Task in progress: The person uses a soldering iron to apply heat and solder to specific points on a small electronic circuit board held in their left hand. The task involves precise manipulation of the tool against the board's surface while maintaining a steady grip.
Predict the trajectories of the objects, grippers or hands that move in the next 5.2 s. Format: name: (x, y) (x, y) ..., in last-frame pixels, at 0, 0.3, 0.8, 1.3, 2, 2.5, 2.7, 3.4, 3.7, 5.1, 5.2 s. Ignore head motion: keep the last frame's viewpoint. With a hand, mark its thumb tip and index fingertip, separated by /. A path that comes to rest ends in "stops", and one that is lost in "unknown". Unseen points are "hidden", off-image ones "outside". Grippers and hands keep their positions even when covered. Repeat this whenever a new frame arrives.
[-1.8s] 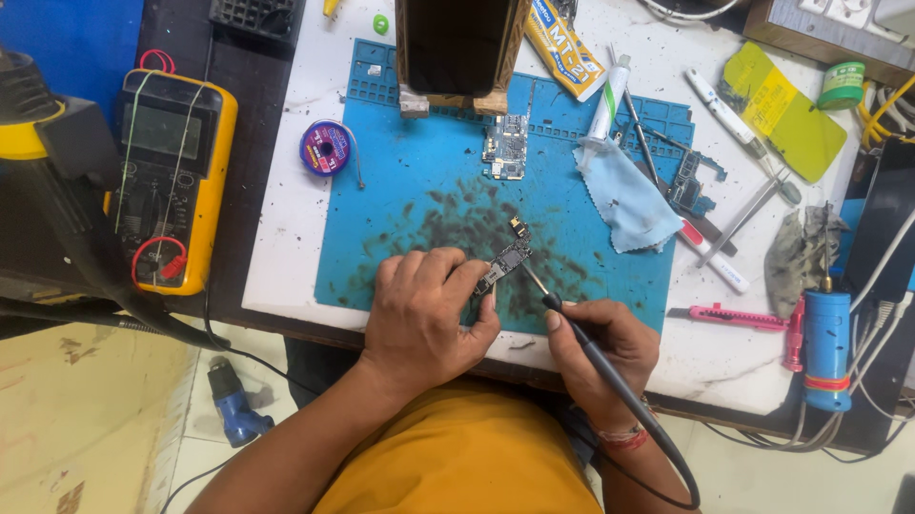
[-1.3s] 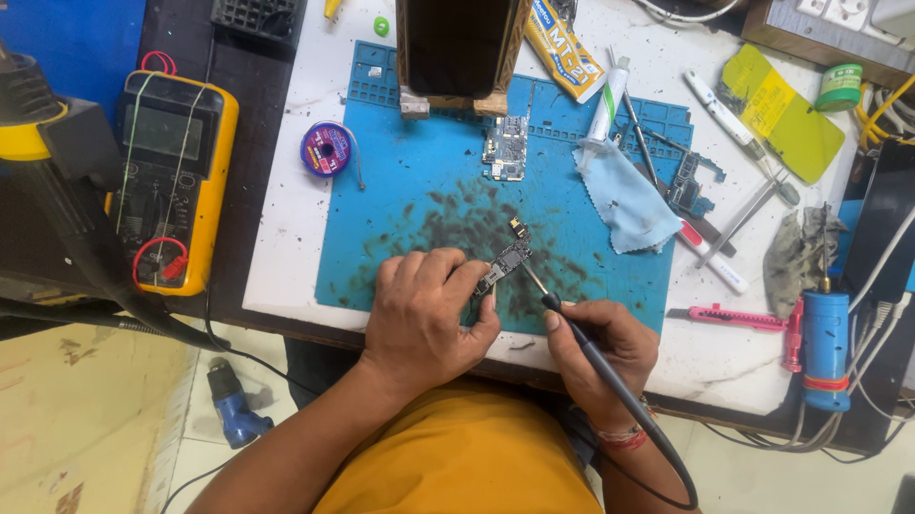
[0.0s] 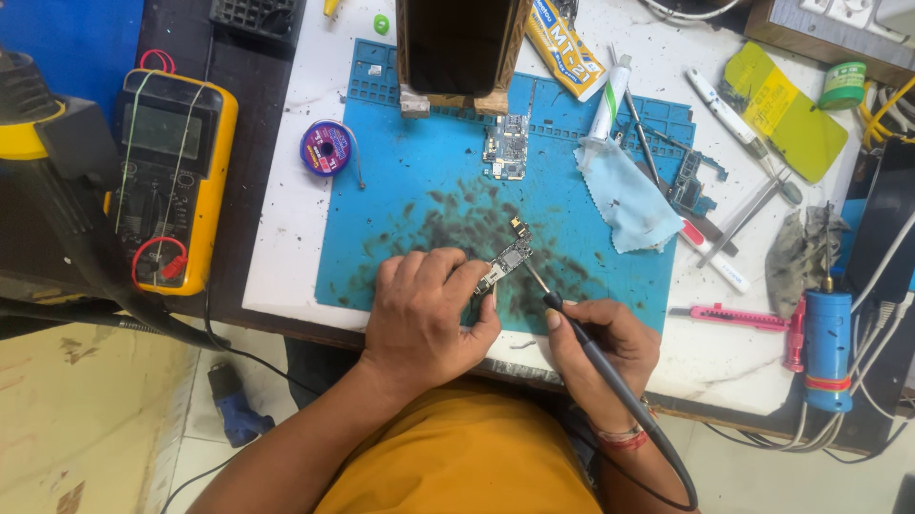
right hand: (556, 313)/(569, 308) (557, 312)/(572, 309) (551, 321)/(563, 315) (548, 322)/(562, 316) stops

